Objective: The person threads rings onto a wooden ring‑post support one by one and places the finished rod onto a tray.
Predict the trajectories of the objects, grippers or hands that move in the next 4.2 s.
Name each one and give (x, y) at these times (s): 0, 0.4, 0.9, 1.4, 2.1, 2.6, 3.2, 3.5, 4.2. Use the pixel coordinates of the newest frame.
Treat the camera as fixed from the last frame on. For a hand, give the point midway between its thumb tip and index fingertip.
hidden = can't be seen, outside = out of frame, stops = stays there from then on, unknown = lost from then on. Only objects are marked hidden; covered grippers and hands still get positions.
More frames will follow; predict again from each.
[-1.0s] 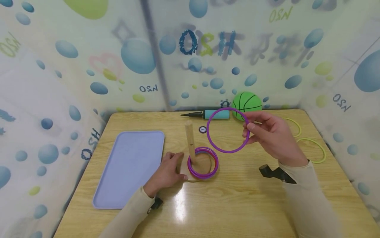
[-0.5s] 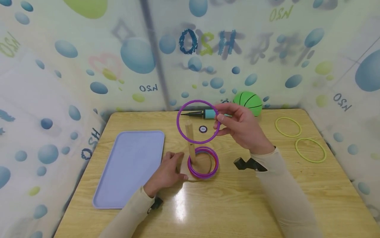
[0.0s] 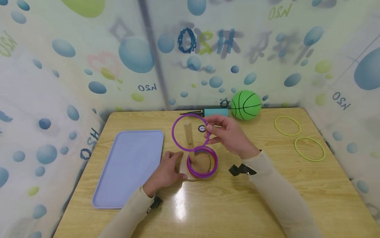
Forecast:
purple plastic ring: (191, 132) (194, 146) (200, 154) (203, 159) stops
right hand: (201, 124) (203, 137) (209, 145) (211, 150) (214, 152) (229, 139) (265, 122) (279, 119) (295, 119)

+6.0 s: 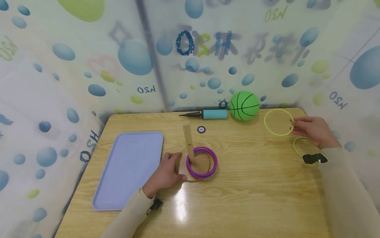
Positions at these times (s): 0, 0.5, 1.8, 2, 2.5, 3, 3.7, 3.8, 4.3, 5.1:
yellow plastic ring: (279, 122) (272, 119) (197, 126) (192, 130) (191, 144) (197, 152) (202, 160) stops
right hand: (289, 122) (285, 117) (213, 120) (207, 124) (203, 138) (208, 146) (211, 153) (211, 153) (212, 154) (250, 138)

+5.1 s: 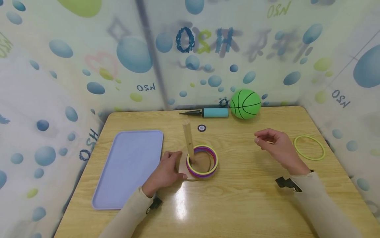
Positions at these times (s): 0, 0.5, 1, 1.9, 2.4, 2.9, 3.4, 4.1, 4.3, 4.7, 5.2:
yellow plastic ring: (309, 147) (309, 147) (309, 147) (307, 148) (302, 152) (293, 150) (285, 143) (269, 136) (262, 135) (240, 127) (196, 130)
right hand: (251, 138) (285, 132) (311, 130) (312, 141) (310, 146) (302, 143) (296, 136) (281, 130) (275, 128) (254, 121) (212, 122)

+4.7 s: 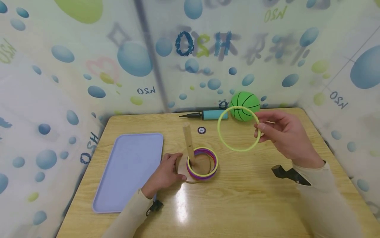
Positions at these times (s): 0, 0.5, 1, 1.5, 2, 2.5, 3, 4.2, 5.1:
yellow plastic ring: (239, 128) (196, 131) (192, 142) (199, 153) (202, 159) stops
left hand: (180, 166) (180, 166) (181, 166) (181, 166) (180, 166) (180, 166) (180, 166) (157, 167) (106, 163)
right hand: (253, 122) (211, 123) (205, 135) (209, 146) (212, 151) (211, 153) (212, 154) (198, 146) (185, 144)

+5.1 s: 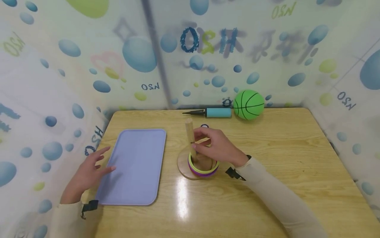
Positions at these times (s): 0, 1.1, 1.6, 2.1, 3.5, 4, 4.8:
purple plastic ring: (204, 162) (204, 162) (201, 161) (192, 156) (142, 149) (137, 148) (137, 151)
yellow plastic ring: (204, 159) (204, 159) (201, 158) (192, 153) (141, 146) (137, 145) (137, 148)
yellow plastic ring: (204, 158) (204, 158) (200, 156) (191, 151) (140, 144) (136, 144) (137, 147)
wooden ring post with round base: (194, 152) (194, 152) (192, 150) (181, 145) (127, 138) (124, 139) (125, 142)
right hand: (187, 141) (186, 143) (184, 140) (171, 133) (109, 124) (107, 125) (107, 131)

